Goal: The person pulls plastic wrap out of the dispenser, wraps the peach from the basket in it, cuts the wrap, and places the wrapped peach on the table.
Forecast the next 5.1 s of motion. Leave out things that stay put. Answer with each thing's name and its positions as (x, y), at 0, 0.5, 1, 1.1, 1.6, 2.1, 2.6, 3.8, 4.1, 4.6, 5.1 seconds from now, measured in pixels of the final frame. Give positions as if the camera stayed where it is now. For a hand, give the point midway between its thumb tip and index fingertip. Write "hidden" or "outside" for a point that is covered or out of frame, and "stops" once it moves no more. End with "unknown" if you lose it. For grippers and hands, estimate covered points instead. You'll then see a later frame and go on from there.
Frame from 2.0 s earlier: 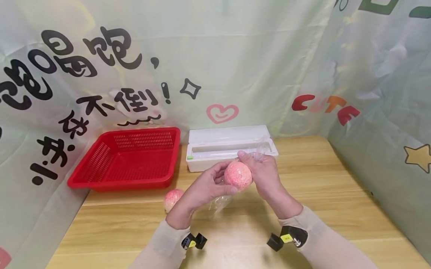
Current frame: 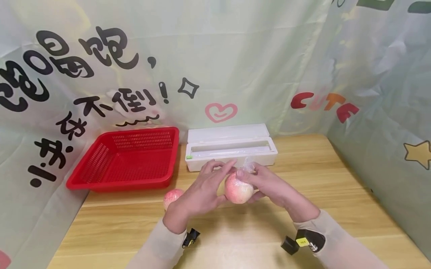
pink and yellow peach: (238, 188) (238, 178) (234, 177) (234, 178) (235, 177) (230, 180) (231, 180) (221, 167) (219, 169) (220, 169) (223, 169)
clear plastic wrap sheet: (244, 174) (245, 168) (240, 166) (239, 166) (237, 168) (231, 170) (231, 171) (221, 159) (219, 158) (220, 158) (224, 158)
left hand: (238, 181) (235, 179) (237, 178) (237, 179) (239, 178) (231, 171) (231, 172) (221, 162) (222, 166) (222, 165) (227, 167)
right hand: (240, 173) (242, 168) (239, 167) (239, 166) (242, 161) (238, 161) (234, 161) (227, 164) (226, 167) (227, 167) (229, 164)

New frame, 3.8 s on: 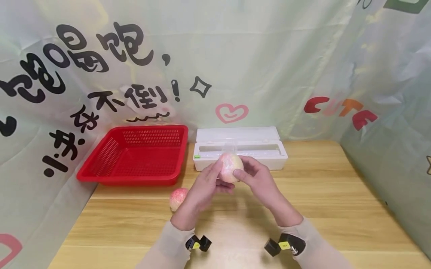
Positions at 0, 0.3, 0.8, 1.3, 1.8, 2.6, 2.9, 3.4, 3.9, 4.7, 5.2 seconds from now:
clear plastic wrap sheet: (230, 160) (228, 159) (230, 159) (233, 159) (237, 161) (237, 161) (234, 156) (235, 156) (236, 153) (244, 158) (243, 160)
left hand: (230, 163) (232, 167) (232, 166) (236, 168) (237, 168) (236, 168) (233, 167) (230, 167) (221, 158) (235, 168) (235, 170)

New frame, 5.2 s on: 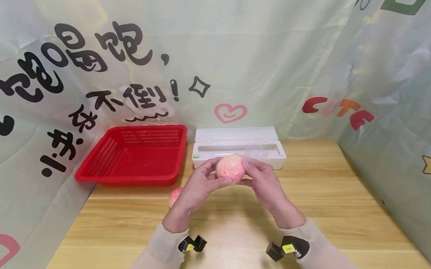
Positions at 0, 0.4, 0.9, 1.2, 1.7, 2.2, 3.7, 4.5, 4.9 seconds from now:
pink and yellow peach: (230, 169) (224, 169) (215, 168) (217, 168) (216, 167) (221, 173) (233, 174) (237, 182) (239, 185)
clear plastic wrap sheet: (242, 159) (241, 158) (243, 158) (244, 162) (243, 163) (245, 166) (252, 160) (252, 173) (255, 175)
left hand: (234, 170) (228, 167) (221, 165) (222, 166) (220, 166) (224, 172) (236, 173) (245, 183) (245, 183)
right hand: (241, 161) (247, 159) (268, 161) (269, 159) (273, 157) (272, 159) (254, 157) (248, 166) (252, 167)

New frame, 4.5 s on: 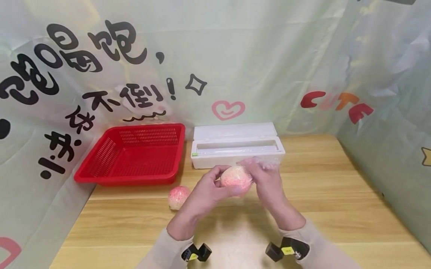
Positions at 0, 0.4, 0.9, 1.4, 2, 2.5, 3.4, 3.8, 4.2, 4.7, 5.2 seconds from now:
pink and yellow peach: (236, 180) (237, 182) (232, 189) (233, 194) (228, 197) (234, 177) (237, 176) (232, 184) (231, 184) (230, 183) (229, 180)
clear plastic wrap sheet: (250, 170) (253, 173) (252, 177) (247, 180) (242, 184) (241, 177) (241, 177) (234, 187) (233, 186) (230, 184) (229, 180)
left hand: (243, 180) (243, 180) (238, 188) (236, 190) (228, 186) (235, 177) (242, 175) (236, 171) (232, 171) (231, 170) (233, 167)
right hand: (246, 163) (250, 164) (255, 168) (245, 175) (237, 179) (235, 169) (243, 160) (233, 165) stops

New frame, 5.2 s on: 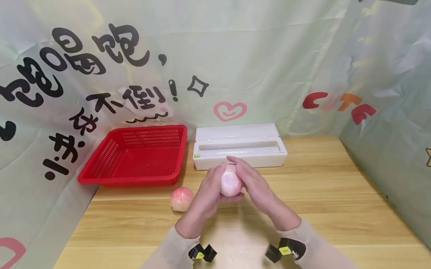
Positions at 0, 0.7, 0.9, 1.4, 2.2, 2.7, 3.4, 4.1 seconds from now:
pink and yellow peach: (231, 181) (226, 180) (225, 181) (233, 169) (231, 171) (234, 174) (231, 176) (228, 175)
clear plastic wrap sheet: (231, 181) (224, 180) (223, 180) (233, 167) (233, 171) (234, 176) (231, 177) (229, 176)
right hand: (233, 165) (226, 177) (226, 180) (236, 168) (237, 165) stops

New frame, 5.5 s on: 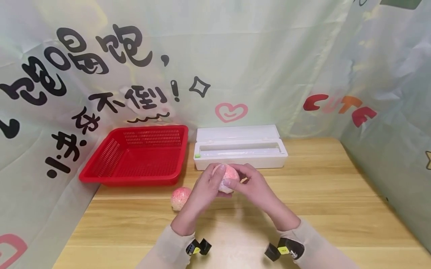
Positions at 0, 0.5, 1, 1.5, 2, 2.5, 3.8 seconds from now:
pink and yellow peach: (226, 179) (229, 172) (224, 174) (232, 171) (231, 170) (233, 171) (235, 183)
clear plastic wrap sheet: (226, 179) (228, 173) (224, 174) (232, 171) (231, 170) (233, 171) (235, 183)
left hand: (230, 166) (224, 160) (226, 162) (232, 169) (231, 167) (234, 169) (236, 177)
right hand: (229, 175) (231, 176) (228, 179) (236, 171) (238, 171) (240, 171) (238, 184)

